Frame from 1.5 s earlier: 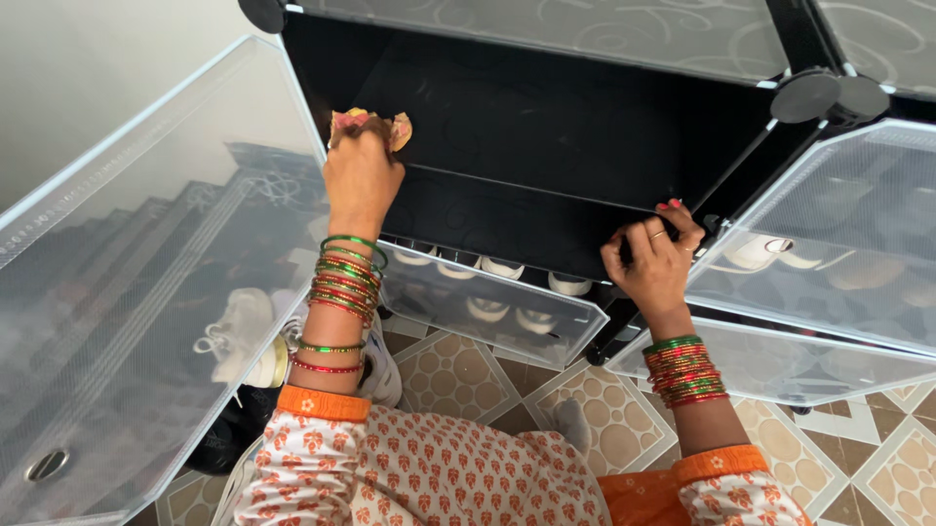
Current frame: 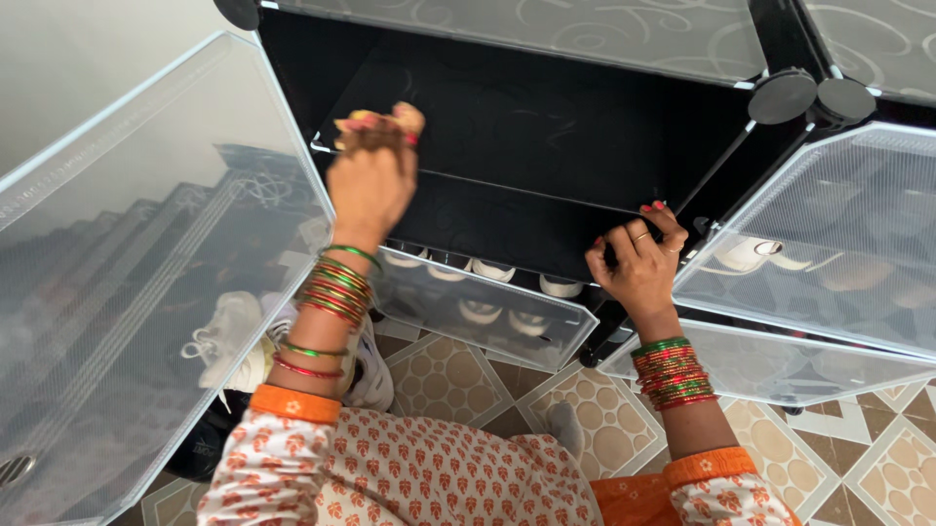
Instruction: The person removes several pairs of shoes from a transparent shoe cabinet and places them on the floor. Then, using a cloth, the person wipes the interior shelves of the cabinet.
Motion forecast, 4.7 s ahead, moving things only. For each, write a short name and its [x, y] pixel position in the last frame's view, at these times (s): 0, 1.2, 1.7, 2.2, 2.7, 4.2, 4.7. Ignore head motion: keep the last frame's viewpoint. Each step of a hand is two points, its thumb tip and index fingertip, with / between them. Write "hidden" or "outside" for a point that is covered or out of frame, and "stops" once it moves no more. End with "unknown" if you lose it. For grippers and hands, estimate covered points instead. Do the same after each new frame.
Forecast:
crumpled orange-yellow cloth: [383, 126] [622, 186] [496, 168] [354, 136] [389, 146] [491, 222] [497, 225]
left hand: [404, 142]/[390, 131] [607, 198]/[621, 189] [480, 189]/[493, 172] [347, 149]/[355, 133] [398, 178]/[388, 141] [487, 241]/[495, 223] [495, 240]/[499, 225]
right hand: [602, 237]/[611, 238] [598, 241]/[610, 239] [601, 240]/[611, 243] [598, 239]/[608, 242] [596, 238]/[607, 247] [598, 263]/[602, 254] [570, 300]/[577, 282]

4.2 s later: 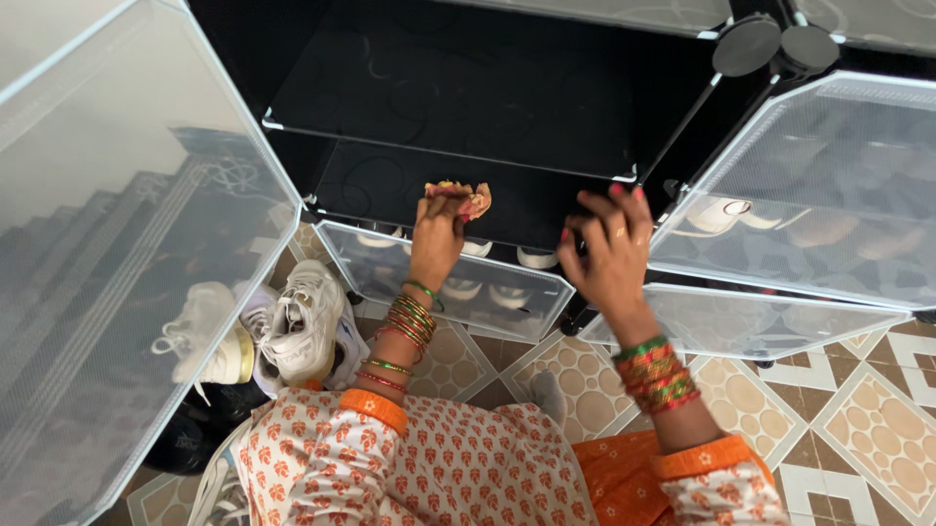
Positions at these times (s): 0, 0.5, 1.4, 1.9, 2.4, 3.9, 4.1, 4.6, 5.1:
crumpled orange-yellow cloth: [461, 199] [467, 202] [450, 206] [350, 176] [374, 195] [534, 203] [482, 191] [389, 171] [362, 160]
left hand: [457, 219]/[465, 200] [466, 218]/[470, 201] [442, 229]/[441, 217] [345, 182]/[342, 178] [379, 219]/[370, 196] [528, 234]/[531, 207] [475, 206]/[481, 189] [384, 197]/[383, 182] [377, 187]/[355, 153]
right hand: [569, 233]/[572, 224] [544, 273]/[550, 255] [552, 272]/[554, 258] stops

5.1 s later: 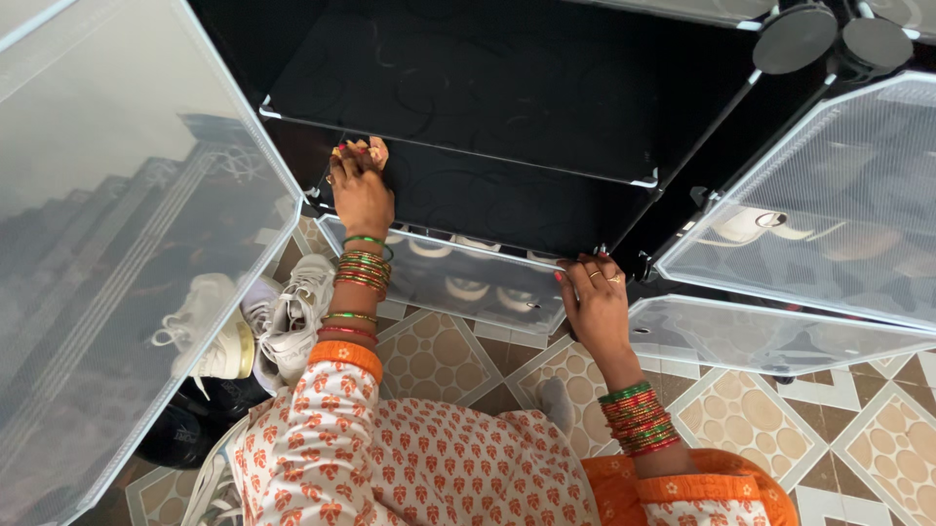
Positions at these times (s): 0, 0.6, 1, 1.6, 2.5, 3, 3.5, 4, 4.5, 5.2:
crumpled orange-yellow cloth: [366, 152] [362, 159] [435, 181] [587, 201] hidden hidden [479, 172] [578, 229] [420, 201] [393, 182]
left hand: [381, 180]/[358, 144] [380, 183]/[351, 151] [437, 204]/[429, 202] [578, 206]/[585, 197] [438, 135]/[430, 120] [380, 147]/[373, 139] [483, 196]/[482, 184] [570, 241]/[573, 235] [416, 218]/[406, 210] [402, 200]/[392, 181]

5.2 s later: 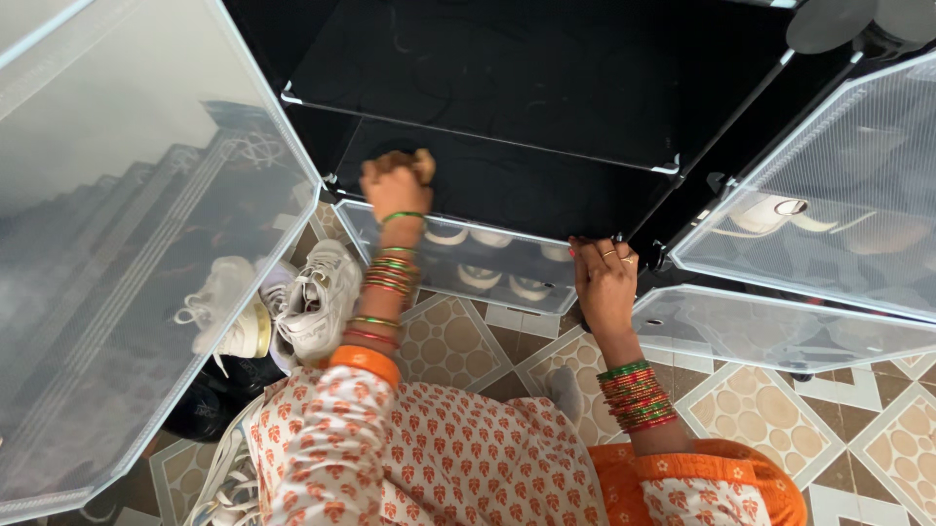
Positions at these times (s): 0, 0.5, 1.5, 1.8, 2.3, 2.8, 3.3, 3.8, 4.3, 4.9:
crumpled orange-yellow cloth: [409, 165] [595, 200] [378, 128] [422, 140] [500, 160] [585, 182] [400, 128] hidden hidden hidden
left hand: [418, 183]/[409, 164] [591, 199]/[599, 190] [397, 125]/[380, 121] [391, 113]/[380, 105] [544, 149]/[534, 133] [573, 188]/[575, 189] [414, 130]/[402, 127] [424, 94]/[406, 74] [446, 134]/[432, 122] [583, 156]/[575, 143]

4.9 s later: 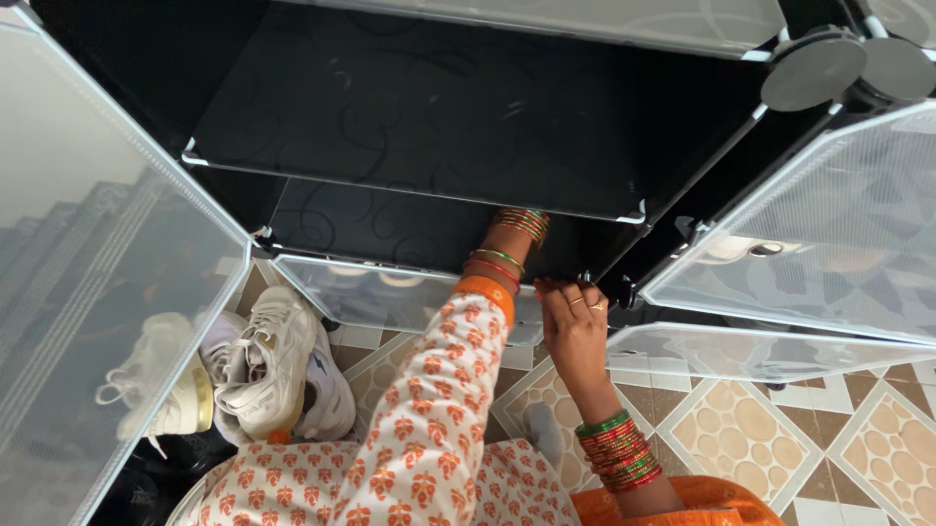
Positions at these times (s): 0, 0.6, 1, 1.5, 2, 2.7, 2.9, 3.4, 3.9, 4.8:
crumpled orange-yellow cloth: hidden hidden hidden hidden hidden [569, 207] [562, 227] [558, 257] [471, 246] [313, 224]
left hand: [548, 176]/[538, 162] [523, 186]/[524, 159] [405, 165]/[380, 136] [384, 123]/[356, 101] [492, 218]/[479, 207] [572, 225]/[576, 215] [565, 250]/[569, 236] [553, 268]/[550, 267] [473, 262]/[468, 255] [326, 229]/[314, 222]

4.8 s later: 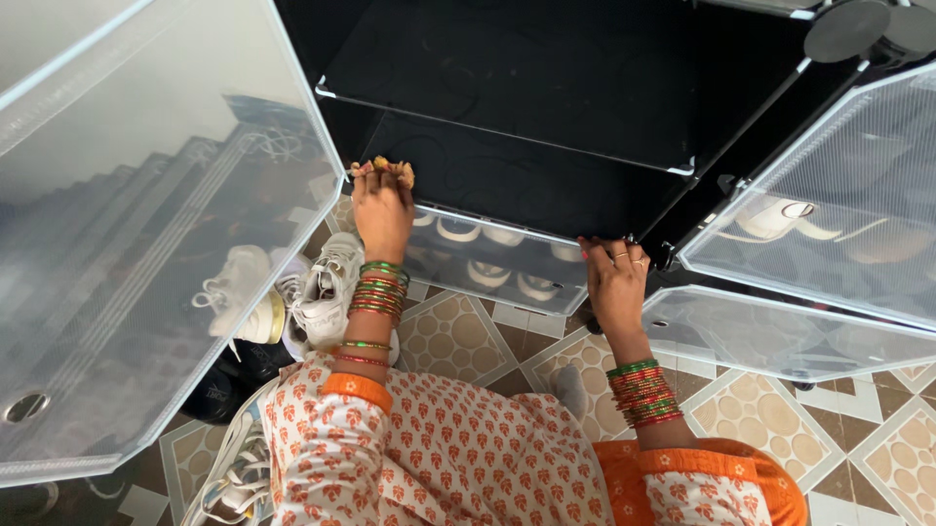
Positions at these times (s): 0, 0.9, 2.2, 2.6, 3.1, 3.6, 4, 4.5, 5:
crumpled orange-yellow cloth: [389, 172] [582, 215] [388, 167] [395, 138] hidden hidden hidden [448, 156] [459, 192]
left hand: [400, 178]/[390, 172] [593, 242]/[590, 220] [385, 174]/[380, 163] [401, 144]/[397, 142] [443, 90]/[434, 76] [445, 101]/[437, 82] [446, 108]/[439, 83] [448, 167]/[457, 155] [452, 197]/[462, 188]
right hand: [590, 253]/[583, 240] [595, 255]/[601, 234] [587, 248]/[591, 244] [589, 245]/[594, 240] [593, 252]/[596, 246] [592, 252]/[595, 247] [589, 250]/[591, 244] [592, 249]/[595, 246] [593, 248]/[597, 249]

